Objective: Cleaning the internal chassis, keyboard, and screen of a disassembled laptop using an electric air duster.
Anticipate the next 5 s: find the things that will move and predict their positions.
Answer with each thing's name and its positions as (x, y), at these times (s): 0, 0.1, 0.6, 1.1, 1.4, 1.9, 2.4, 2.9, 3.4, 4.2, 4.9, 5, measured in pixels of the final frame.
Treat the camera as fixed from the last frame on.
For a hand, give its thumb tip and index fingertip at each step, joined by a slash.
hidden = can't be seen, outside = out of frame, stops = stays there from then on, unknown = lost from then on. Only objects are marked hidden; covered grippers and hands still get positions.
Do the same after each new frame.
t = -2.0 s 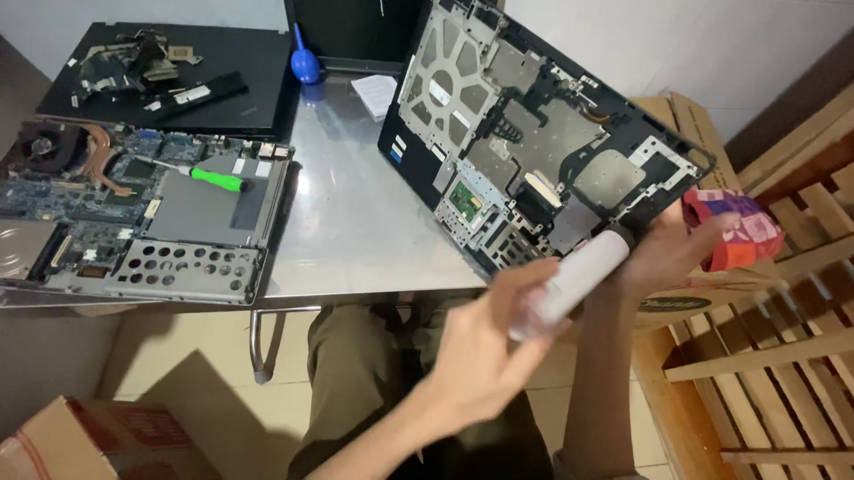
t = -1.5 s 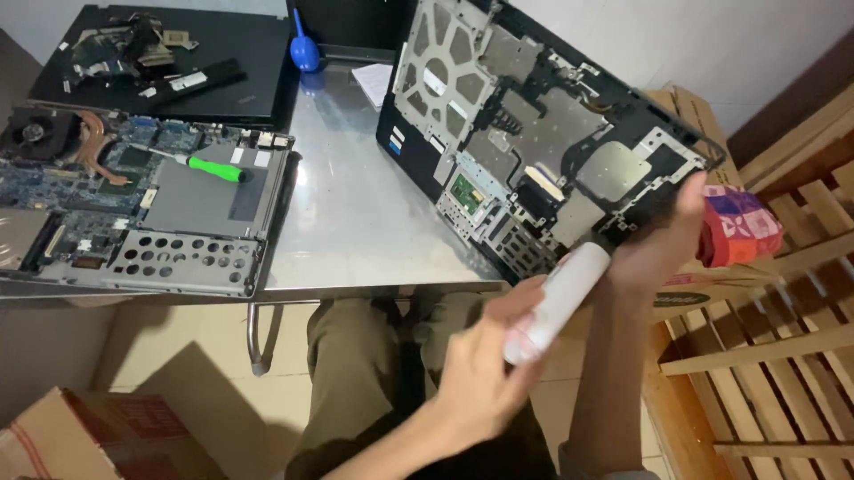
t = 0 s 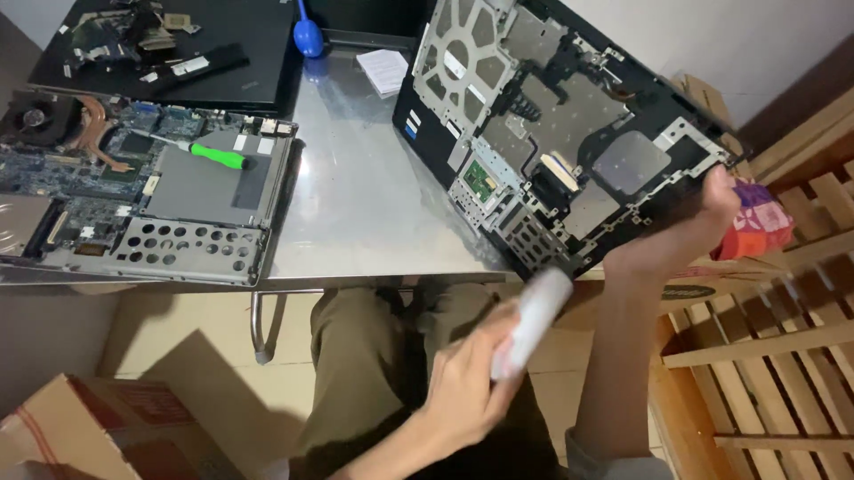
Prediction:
laptop top case with keyboard: (560, 131) (561, 132) (564, 128) (567, 127) (477, 204) (443, 244) (485, 218) (572, 194) (583, 188) (585, 183) (591, 185) (593, 184)
white and grey cleaning brush: (534, 323) (520, 314) (508, 314) (536, 359) (417, 345) (272, 323) (335, 293) (388, 221) (381, 190) (372, 157) (384, 119) (354, 102)
left hand: (510, 351)/(496, 310) (499, 341)/(482, 300) (502, 355)/(490, 316) (525, 392)/(508, 350) (382, 357)/(380, 331) (227, 335)/(235, 325) (307, 301)/(289, 271) (382, 230)/(366, 203) (379, 200)/(356, 178) (358, 160)/(328, 142) (381, 135)/(350, 108) (354, 113)/(325, 96)
right hand: (725, 176)/(684, 141) (724, 177)/(681, 141) (727, 172)/(688, 139) (670, 154)/(687, 141) (585, 254)/(590, 240) (586, 312)/(607, 287) (532, 317)/(528, 289) (584, 314)/(596, 286) (593, 309)/(605, 287) (592, 310)/(604, 286) (595, 311)/(608, 288) (598, 310)/(614, 296)

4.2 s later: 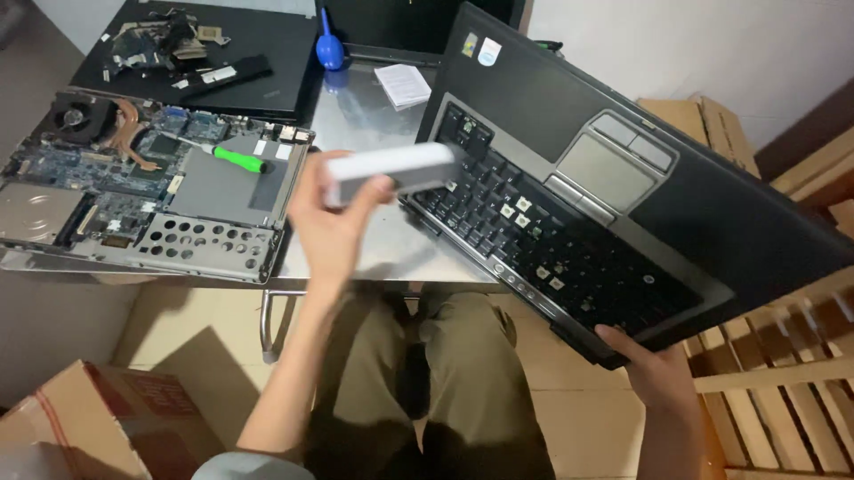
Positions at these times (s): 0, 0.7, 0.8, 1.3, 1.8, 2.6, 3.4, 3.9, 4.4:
laptop top case with keyboard: (600, 203) (607, 205) (609, 204) (602, 208) (599, 203) (585, 198) (541, 162) (560, 158) (564, 158)
white and grey cleaning brush: (391, 173) (405, 137) (377, 120) (373, 94) (369, 31) (548, 163) (689, 299) (599, 324) (562, 246)
left hand: (378, 176)/(350, 157) (401, 152)/(372, 125) (376, 130)/(349, 114) (368, 99)/(339, 88) (361, 20)/(322, 12) (572, 195)/(522, 137) (634, 328)/(619, 272) (561, 346)/(555, 314) (546, 282)/(518, 235)
right hand: (605, 330)/(619, 306) (609, 332)/(623, 308) (611, 331)/(629, 317) (608, 333)/(626, 312) (606, 330)/(618, 317) (549, 310)/(564, 285) (536, 295)/(550, 266) (532, 286)/(544, 267) (554, 298)/(574, 273)

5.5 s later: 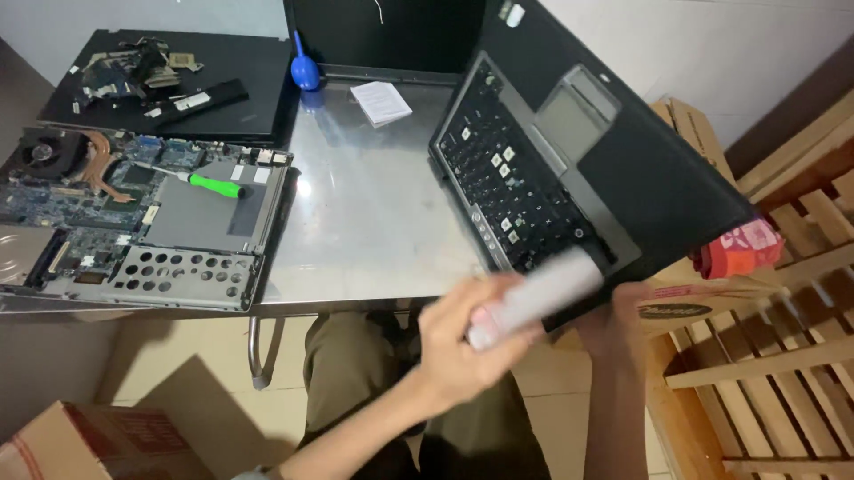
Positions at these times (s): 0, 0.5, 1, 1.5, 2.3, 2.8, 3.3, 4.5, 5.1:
laptop top case with keyboard: (571, 167) (561, 177) (553, 184) (539, 177) (522, 192) (526, 194) (520, 196) (505, 197) (512, 193)
white and grey cleaning brush: (536, 296) (484, 232) (425, 216) (433, 251) (398, 245) (504, 330) (448, 226) (558, 276) (620, 262)
left hand: (533, 329)/(513, 282) (489, 252)/(473, 225) (431, 228)/(413, 207) (431, 256)/(411, 234) (387, 248)/(372, 225) (508, 352)/(494, 310) (459, 242)/(451, 216) (556, 292)/(543, 253) (605, 273)/(622, 246)
right hand: (613, 292)/(589, 246) (650, 266)/(609, 234) (678, 271)/(615, 220) (670, 249)/(617, 206) (663, 246)/(611, 205) (662, 242)/(608, 208) (661, 250)/(619, 218) (654, 250)/(610, 218) (650, 251)/(604, 213)

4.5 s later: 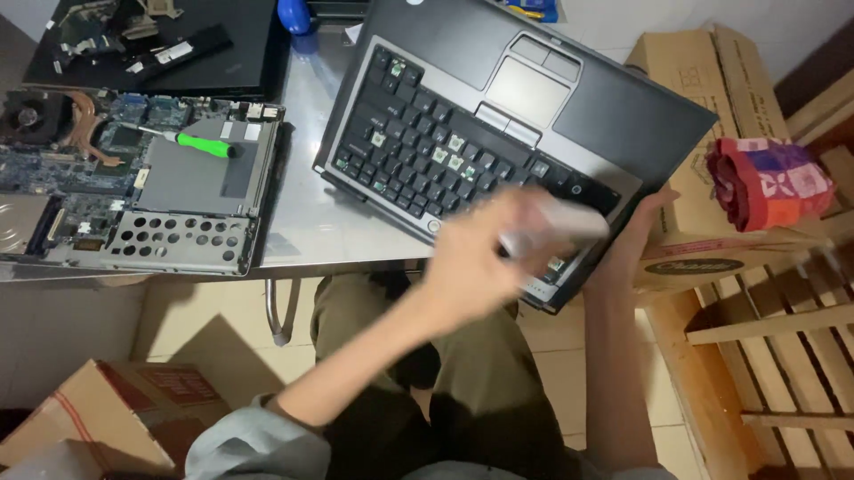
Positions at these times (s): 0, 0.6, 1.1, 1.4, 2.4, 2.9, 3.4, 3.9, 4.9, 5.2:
laptop top case with keyboard: (507, 144) (512, 138) (506, 140) (512, 132) (497, 120) (506, 114) (515, 141) (524, 137) (550, 140) (544, 88)
white and grey cleaning brush: (554, 227) (616, 211) (289, 70) (505, 260) (329, 180) (404, 255) (490, 342) (437, 242) (258, 172) (258, 172)
left hand: (551, 243)/(538, 201) (605, 222)/(625, 191) (333, 72)/(300, 61) (507, 274)/(507, 247) (394, 176)/(362, 142) (451, 261)/(445, 235) (499, 366)/(493, 344) (452, 256)/(445, 251) (301, 223)/(291, 175) (367, 251)/(374, 195)
right hand: (669, 197)/(623, 164) (663, 198)/(615, 157) (666, 192)/(617, 154) (663, 188)/(617, 153) (540, 197)/(490, 183) (581, 196)/(525, 173) (667, 203)/(617, 165) (674, 201)/(618, 160) (697, 232)/(643, 202) (668, 217)/(621, 182)

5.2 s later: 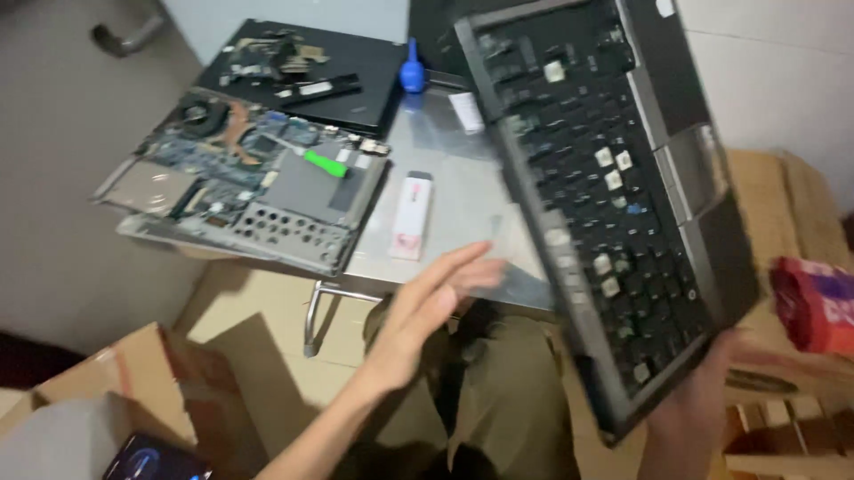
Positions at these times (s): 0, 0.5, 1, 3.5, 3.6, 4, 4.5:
laptop top case with keyboard: (627, 187) (328, 184) (234, 170) (251, 186) stops
black Dell laptop screen panel: (438, 40) (438, 40) (438, 40) hidden hidden (718, 202) (699, 274)
green-handled screwdriver: (316, 159) (346, 151) (375, 143) (523, 205) stops
left hand: (462, 294)/(476, 248) (240, 279)/(236, 261) (182, 221)/(183, 221) (423, 278)/(410, 235) (456, 259)/(446, 206) (604, 257)/(592, 199) (371, 218)/(386, 181)
right hand: (739, 323)/(690, 281) (464, 232)/(463, 204) (387, 166)/(393, 150) unknown

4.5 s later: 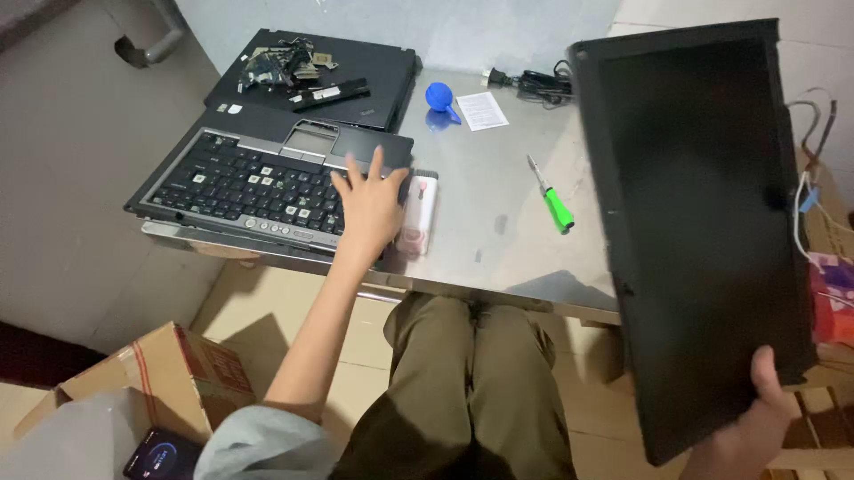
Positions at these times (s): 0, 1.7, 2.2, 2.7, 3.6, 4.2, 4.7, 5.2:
white and grey cleaning brush: (419, 212) (419, 212) (419, 212) (419, 212) (421, 209) (424, 198) (300, 167) (448, 201)
black Dell laptop screen panel: (701, 233) (607, 193) (581, 207) (611, 175) (683, 378) (589, 295) (588, 285) (580, 267)
left hand: (391, 201)/(405, 166) (529, 253)/(533, 250) (522, 257)/(527, 250) (532, 238)/(535, 237) (455, 230)/(436, 206) (433, 226)/(412, 198) (282, 222)/(261, 199) (491, 224)/(458, 204)

